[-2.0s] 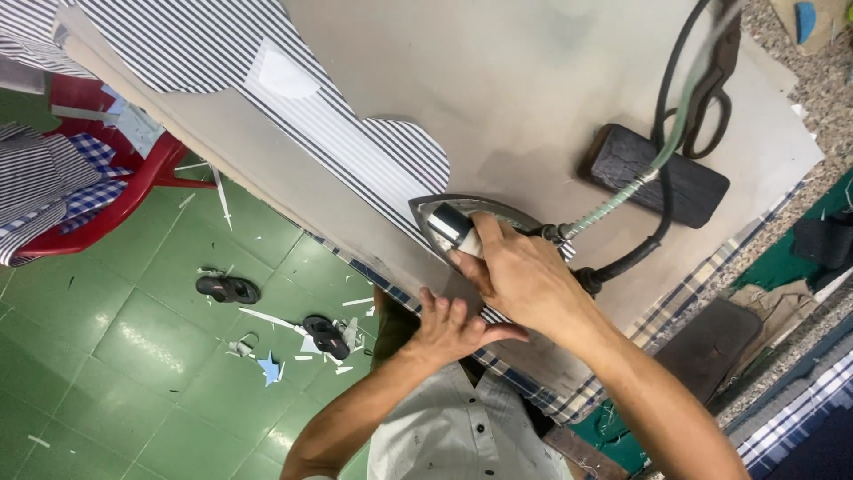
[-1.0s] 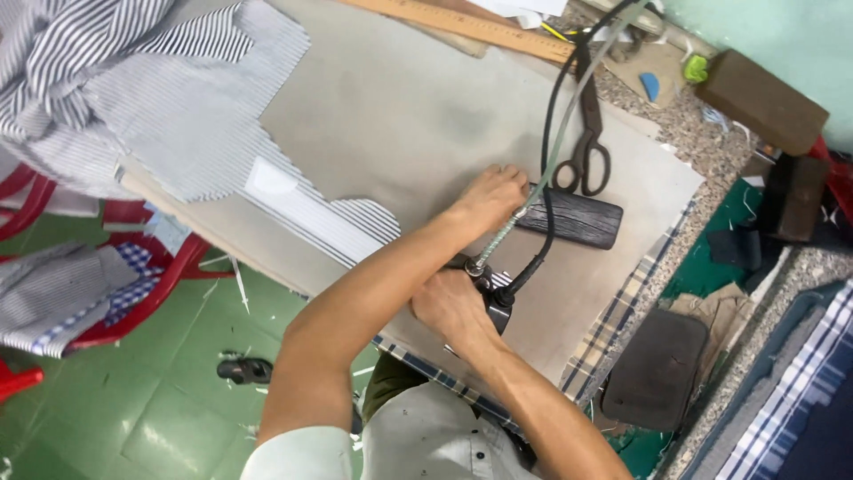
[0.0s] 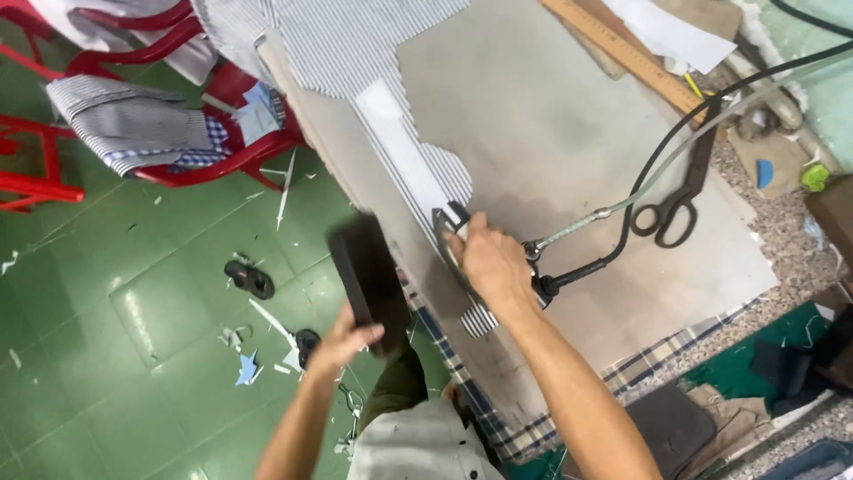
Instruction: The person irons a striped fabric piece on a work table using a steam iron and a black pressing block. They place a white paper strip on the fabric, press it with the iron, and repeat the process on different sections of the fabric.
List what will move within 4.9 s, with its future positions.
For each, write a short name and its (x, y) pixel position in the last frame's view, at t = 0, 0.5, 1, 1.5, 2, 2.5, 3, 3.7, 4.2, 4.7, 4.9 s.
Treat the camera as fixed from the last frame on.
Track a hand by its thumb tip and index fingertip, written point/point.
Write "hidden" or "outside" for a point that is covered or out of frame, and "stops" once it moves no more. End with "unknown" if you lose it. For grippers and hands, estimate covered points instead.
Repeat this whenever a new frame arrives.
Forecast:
steam iron: (480, 259) (472, 263) (472, 262) (469, 261) (467, 259) (479, 237) (506, 282) (595, 330) (593, 309) (397, 126) (394, 129)
black pressing block: (369, 283) (543, 389) (545, 383) (545, 381) (512, 402) (379, 174) (415, 199) (492, 283) stops
left hand: (388, 329)/(370, 288) (536, 399)/(559, 381) (540, 401)/(566, 378) (540, 406)/(569, 376) (486, 430)/(521, 394) (380, 201)/(392, 161) (407, 225)/(439, 200) (496, 321)/(513, 277) (382, 165)/(381, 130) (351, 128)/(367, 93) (353, 131)/(365, 94)
right hand: (444, 241)/(470, 243) (449, 236)/(476, 241) (445, 235)/(478, 236) (447, 233)/(478, 238) (446, 236)/(477, 242) (441, 232)/(467, 231) (475, 269)/(498, 272) (592, 376)/(610, 346) (592, 292)/(624, 289) (380, 127)/(414, 117) (375, 131)/(405, 118)

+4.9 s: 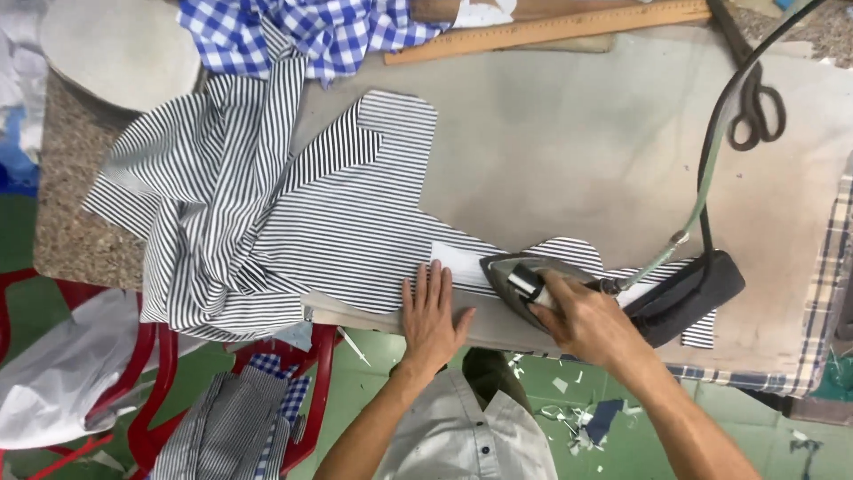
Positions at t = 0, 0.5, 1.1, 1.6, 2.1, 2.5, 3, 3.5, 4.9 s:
steam iron: (546, 293) (544, 281) (521, 273) (510, 271) (510, 278) (487, 273) (447, 249) (440, 277) (440, 291)
left hand: (475, 308)/(450, 270) (477, 297)/(448, 265) (480, 302)/(446, 266) (476, 296)/(448, 266) (472, 297)/(436, 268) (463, 299)/(434, 268) (421, 301)/(393, 268) (357, 285)/(330, 249) (346, 288)/(331, 264)
right hand: (539, 312)/(537, 273) (532, 296)/(547, 265) (503, 297)/(517, 261) (493, 295)/(508, 265) (496, 299)/(510, 270) (473, 286)/(492, 254) (423, 232)/(454, 216) (425, 249)/(457, 249) (429, 268)/(457, 239)

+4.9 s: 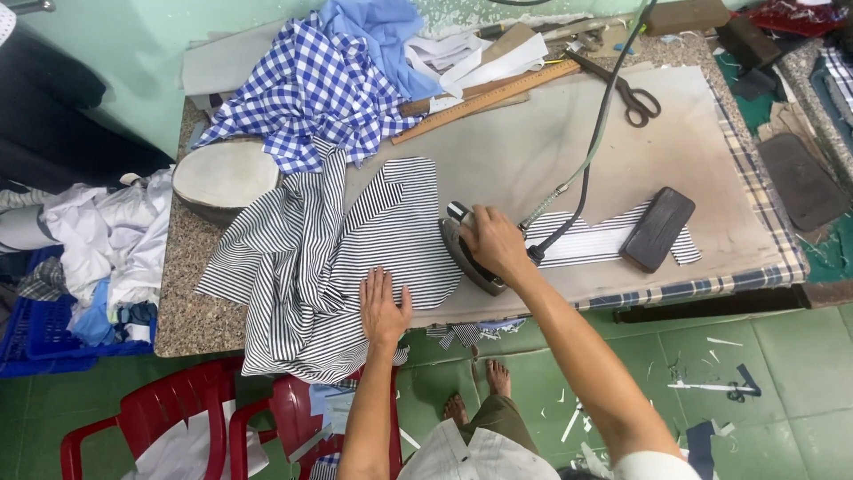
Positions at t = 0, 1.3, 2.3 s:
steam iron: (475, 251) (477, 247) (458, 222)
right hand: (462, 233)/(474, 210) (452, 229)/(476, 224) (443, 203)/(465, 205)

